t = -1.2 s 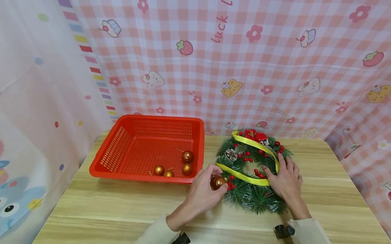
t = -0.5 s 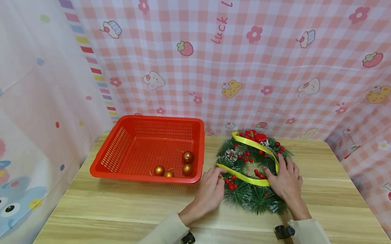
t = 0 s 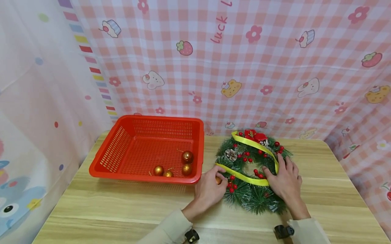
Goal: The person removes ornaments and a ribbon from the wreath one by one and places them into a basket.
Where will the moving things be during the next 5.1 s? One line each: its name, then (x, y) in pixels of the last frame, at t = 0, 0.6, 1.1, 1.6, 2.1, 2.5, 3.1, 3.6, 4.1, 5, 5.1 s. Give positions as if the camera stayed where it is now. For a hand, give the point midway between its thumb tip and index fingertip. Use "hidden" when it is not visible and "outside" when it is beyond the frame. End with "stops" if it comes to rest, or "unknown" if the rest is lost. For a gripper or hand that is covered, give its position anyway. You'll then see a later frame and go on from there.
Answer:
shiny copper-gold ball ornament: (218, 180) (219, 175) (223, 170) (221, 169) (219, 167) (217, 166) (200, 160) (177, 156) (166, 156) (170, 159) (170, 160)
left hand: (224, 173) (226, 170) (229, 167) (234, 169) (233, 167) (228, 164) (211, 155) (189, 150) (178, 149) (179, 152) (179, 153)

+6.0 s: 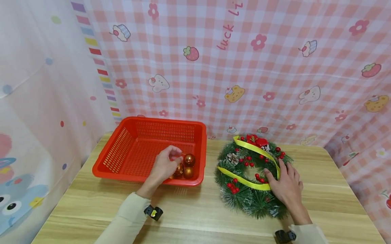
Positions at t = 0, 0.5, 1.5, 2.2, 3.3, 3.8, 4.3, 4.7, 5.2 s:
yellow satin ribbon: (277, 167) (277, 167) (277, 167) (281, 172) (272, 164) (255, 153) (230, 137) (217, 127) (191, 116)
left hand: (182, 154) (183, 153) (235, 168) (266, 178) (264, 165) (246, 147) (225, 132) (211, 123) (185, 113)
right hand: (268, 162) (278, 161) (282, 161) unknown

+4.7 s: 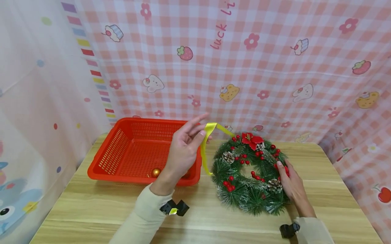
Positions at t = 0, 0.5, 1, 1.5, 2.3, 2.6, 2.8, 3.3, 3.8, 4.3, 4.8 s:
yellow satin ribbon: (211, 127) (185, 116) (158, 114) (158, 129) (175, 153) (188, 150) (188, 150) (188, 150) (196, 141) (194, 145) (174, 144)
left hand: (206, 123) (180, 113) (143, 111) (138, 126) (159, 145) (164, 144) (176, 140) (194, 137) (194, 134) (196, 133) (179, 127)

